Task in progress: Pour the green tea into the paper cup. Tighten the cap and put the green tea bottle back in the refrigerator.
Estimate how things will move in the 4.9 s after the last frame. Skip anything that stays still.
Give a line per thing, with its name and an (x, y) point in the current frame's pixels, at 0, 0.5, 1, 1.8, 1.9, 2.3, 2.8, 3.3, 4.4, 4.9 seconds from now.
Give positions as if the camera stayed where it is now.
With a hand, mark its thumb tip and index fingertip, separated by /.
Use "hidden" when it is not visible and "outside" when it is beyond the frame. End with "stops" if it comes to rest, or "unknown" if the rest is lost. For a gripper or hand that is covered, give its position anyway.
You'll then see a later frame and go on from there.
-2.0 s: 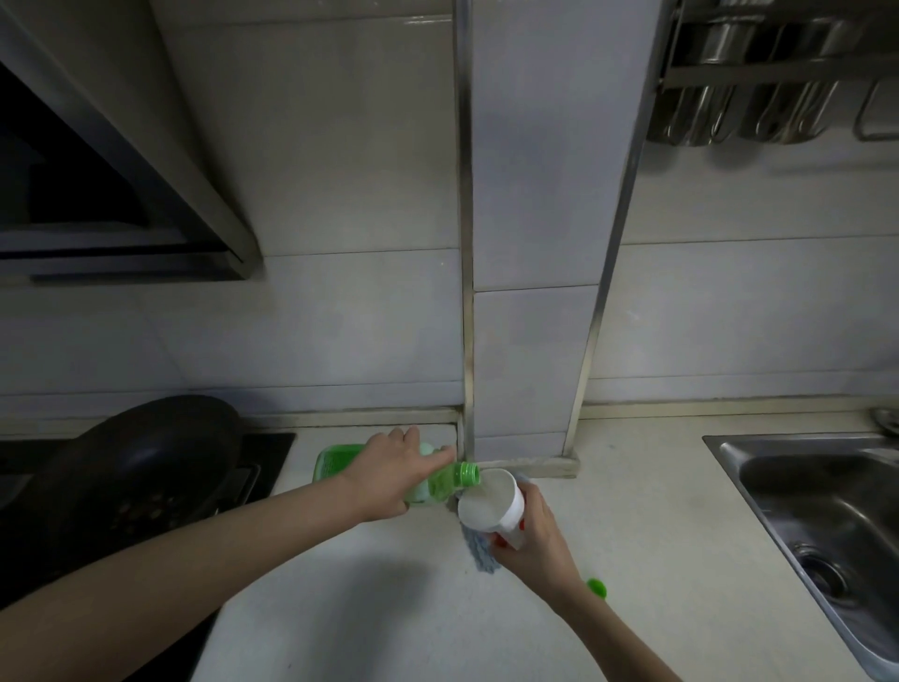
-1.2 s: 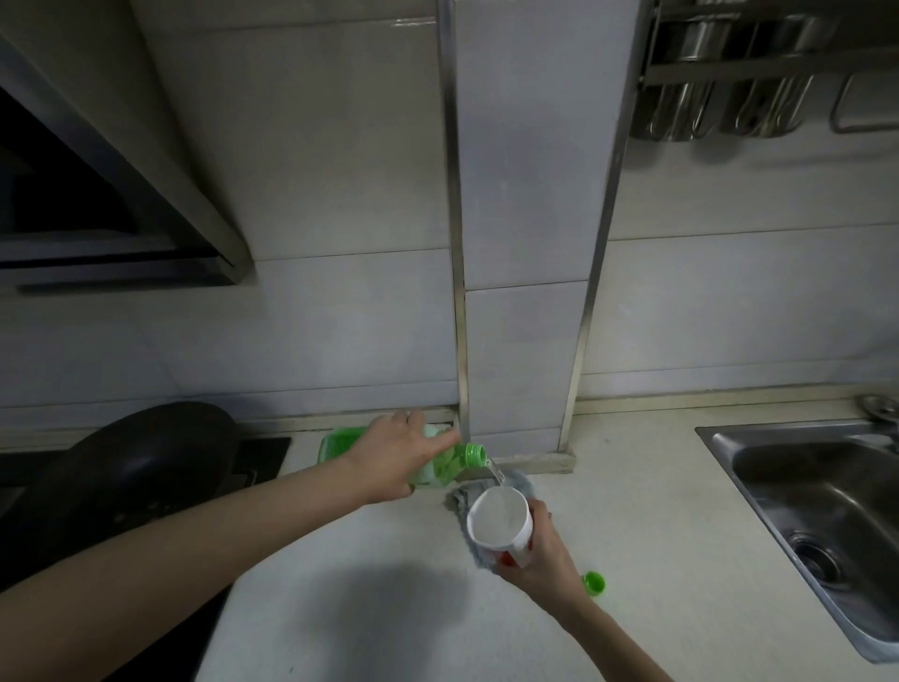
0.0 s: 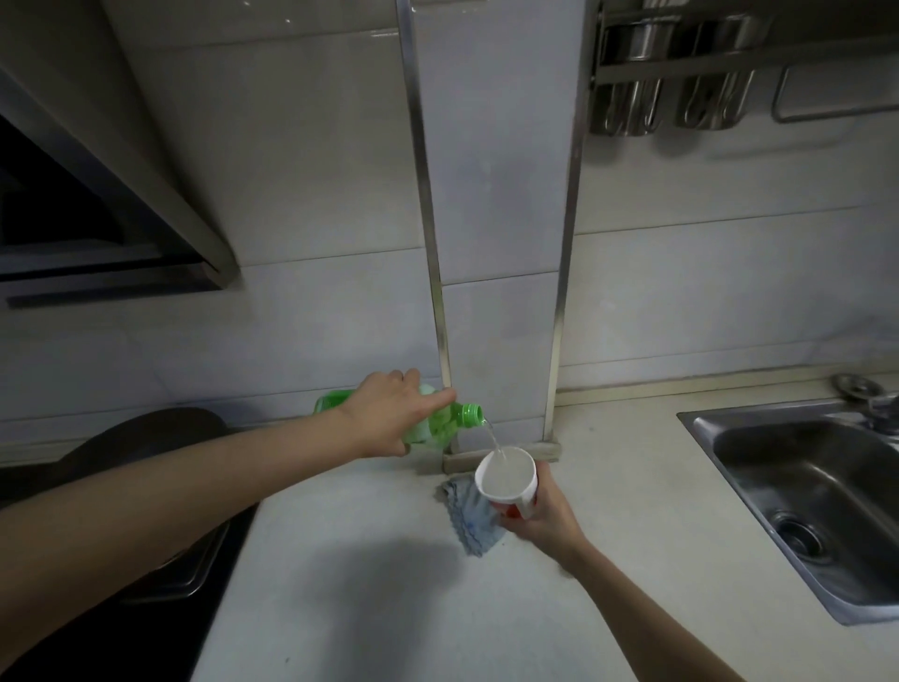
green tea bottle: (396, 418) (412, 421) (400, 427) (396, 422) (397, 421) (412, 442) (412, 488) (419, 524) (418, 534) (417, 534)
red and white paper cup: (507, 485) (525, 497) (512, 500) (501, 498) (502, 498) (501, 500) (508, 519) (517, 539) (494, 538) (494, 538)
green bottle cap: (580, 562) (580, 562) (580, 562) (580, 562) (580, 562) (580, 562) (580, 562) (580, 562) (571, 570) (516, 438)
left hand: (413, 433)/(453, 382) (424, 439)/(465, 388) (412, 443)/(435, 385) (403, 437)/(433, 386) (405, 436)/(434, 386) (421, 457)/(442, 396) (439, 490)/(401, 444) (445, 524)/(404, 483) (435, 545)/(399, 504) (438, 542)/(403, 507)
right hand: (494, 523)/(516, 471) (511, 536)/(535, 480) (496, 538)/(524, 478) (484, 534)/(512, 473) (485, 535)/(513, 475) (486, 534)/(515, 476) (488, 547)/(525, 500) (498, 565)/(534, 523) (577, 566)/(580, 561) (503, 446)/(520, 431)

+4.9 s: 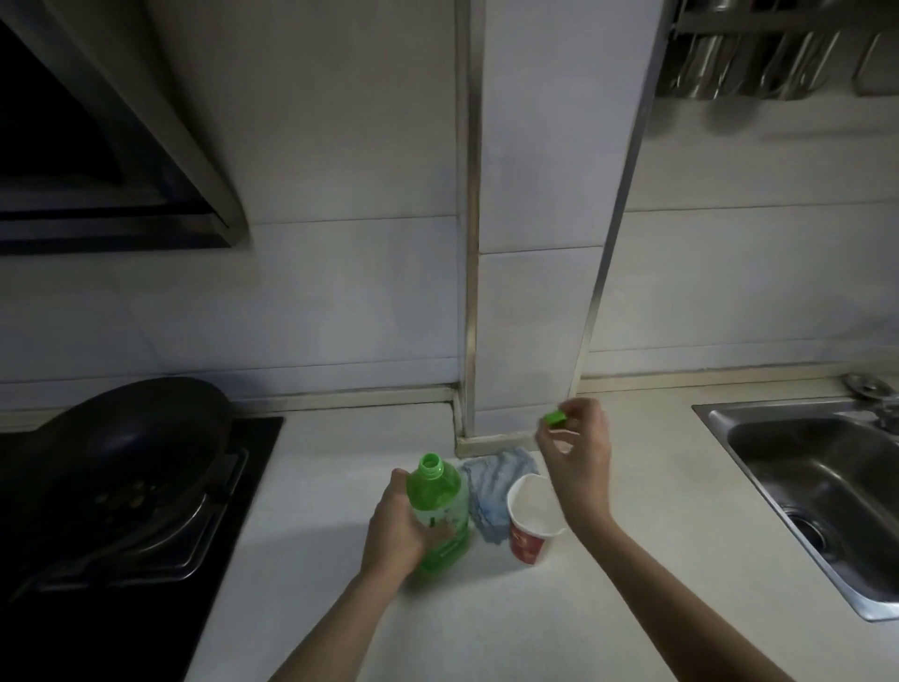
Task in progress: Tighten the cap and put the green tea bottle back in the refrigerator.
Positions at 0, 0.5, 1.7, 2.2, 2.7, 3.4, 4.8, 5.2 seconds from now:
green bottle cap: (555, 418) (430, 457) (422, 461) (422, 460) (423, 463) (429, 461) hidden hidden
right hand: (538, 427)/(559, 411) (420, 463)/(427, 447) (429, 456)/(425, 447) (424, 462)/(423, 443) (430, 456)/(417, 452) (400, 402)/(437, 430) (430, 454)/(437, 466) (418, 449)/(427, 458)

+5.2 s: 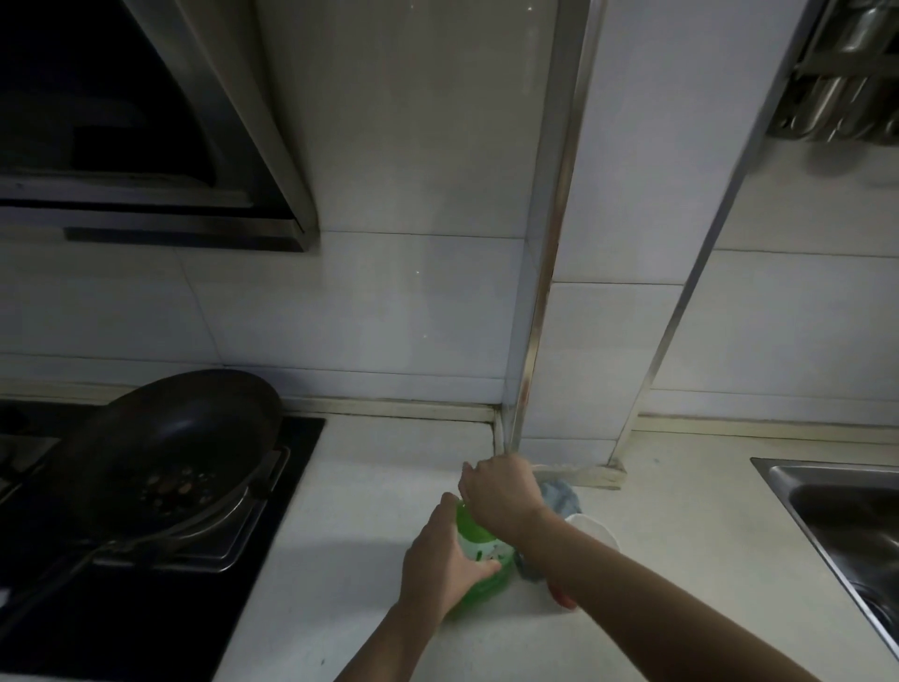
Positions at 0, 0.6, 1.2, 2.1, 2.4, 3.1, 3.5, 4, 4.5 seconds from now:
green tea bottle: (482, 551) (480, 555) (496, 549) (498, 548) (491, 540) (136, 556) outside hidden hidden
green bottle cap: hidden hidden (488, 499) (488, 496) (490, 468) (124, 436) outside hidden hidden
left hand: (513, 565)/(470, 511) (513, 565)/(472, 514) (519, 501)/(491, 494) (508, 567)/(478, 523) (517, 545)/(472, 502) (169, 564)/(114, 493) outside unknown
right hand: (472, 477)/(481, 487) (491, 493)/(499, 505) (532, 546)/(527, 485) (534, 521)/(529, 518) (539, 506)/(534, 504) (232, 533)/(213, 581) outside outside unknown

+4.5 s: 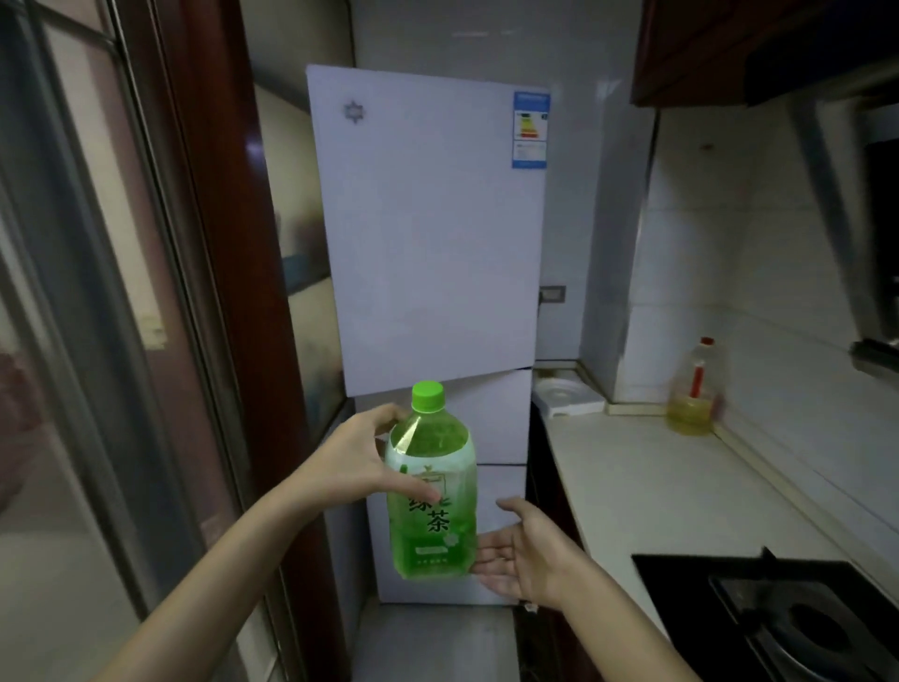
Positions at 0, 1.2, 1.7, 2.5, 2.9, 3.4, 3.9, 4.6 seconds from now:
green tea bottle: (431, 488) (331, 333) (336, 309) (336, 309) (344, 317) (388, 339) (458, 356) (547, 355)
green bottle cap: (427, 395) (325, 280) (331, 260) (328, 262) (327, 265) (375, 277) (448, 288) (548, 287)
white upper refrigerator door: (433, 232) (410, 221) (398, 223) (397, 224) (410, 223) (438, 229) (487, 248) (566, 243)
left hand: (437, 500)/(422, 438) (339, 319)/(329, 317) (340, 293)/(338, 290) (337, 298)/(336, 291) (342, 306)/(339, 303) (390, 328)/(384, 313) (464, 342)/(455, 322) (552, 346)/(549, 323)
right hand: (493, 507)/(463, 557) (365, 356)/(351, 378) (374, 327)/(359, 352) (374, 327)/(363, 349) (385, 333)/(374, 357) (431, 361)/(418, 390) (503, 384)/(485, 413) (591, 397)/(573, 413)

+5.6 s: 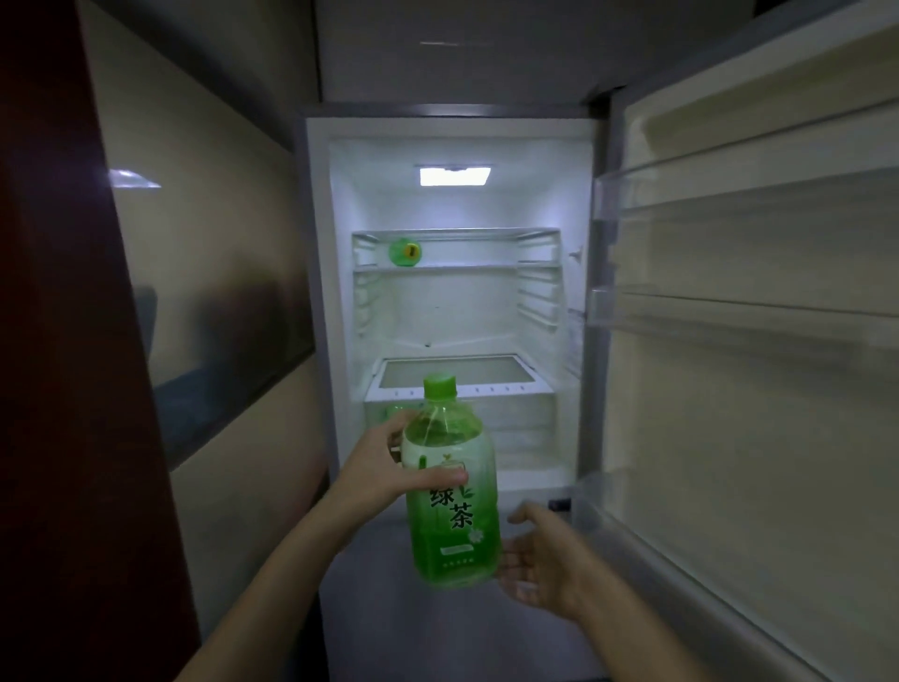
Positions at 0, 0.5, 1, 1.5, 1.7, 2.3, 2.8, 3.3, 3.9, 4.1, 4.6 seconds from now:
green tea bottle: (451, 488) (399, 404) (405, 345) (404, 349) (405, 345) (409, 344) (410, 356) (409, 352) (406, 345) stops
green bottle cap: (440, 387) (373, 340) (381, 319) (382, 338) (385, 332) (396, 336) (400, 347) (404, 357) (401, 292) stops
left hand: (464, 476)/(451, 422) (403, 403)/(389, 368) (423, 339)/(395, 319) (418, 335)/(397, 332) (402, 321)/(402, 324) (415, 327)/(404, 326) (418, 359)/(399, 345) (415, 347)/(402, 336) (411, 292)/(399, 295) (406, 291)/(396, 291) (408, 316)/(392, 301)
right hand: (502, 525)/(486, 556) (448, 425)/(438, 439) (435, 344)/(428, 352) (427, 340)/(426, 340) (423, 339)/(421, 339) (416, 335)/(419, 350) (419, 333)/(426, 343) (418, 331)/(416, 335) (422, 359)/(405, 343) (416, 363)/(408, 347) (405, 360)/(410, 344)

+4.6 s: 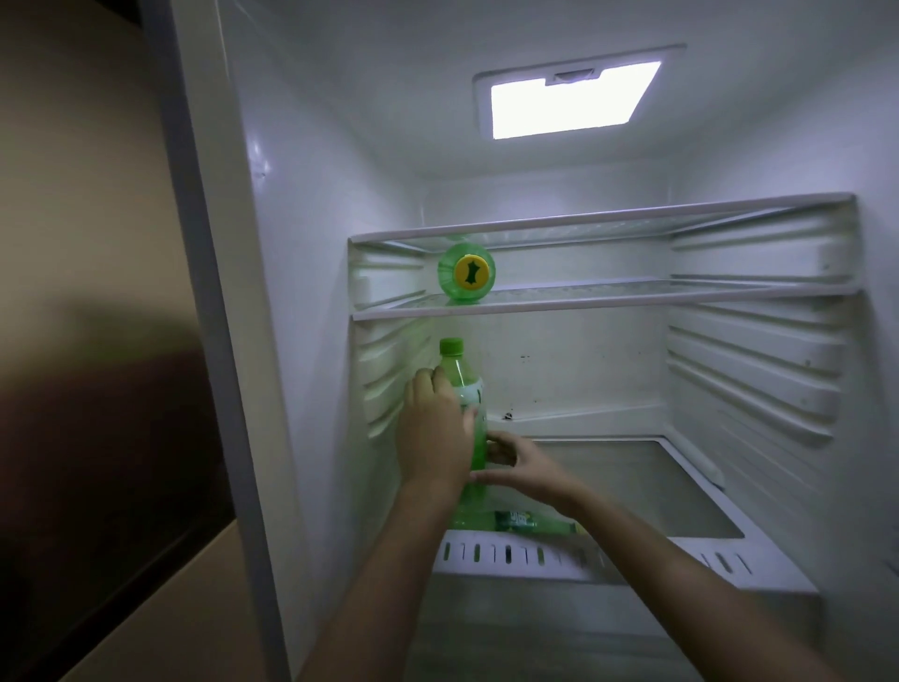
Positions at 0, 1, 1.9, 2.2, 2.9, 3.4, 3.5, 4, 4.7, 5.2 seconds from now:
left hand: (473, 398)/(443, 367) outside unknown
right hand: (468, 485)/(480, 439) outside unknown

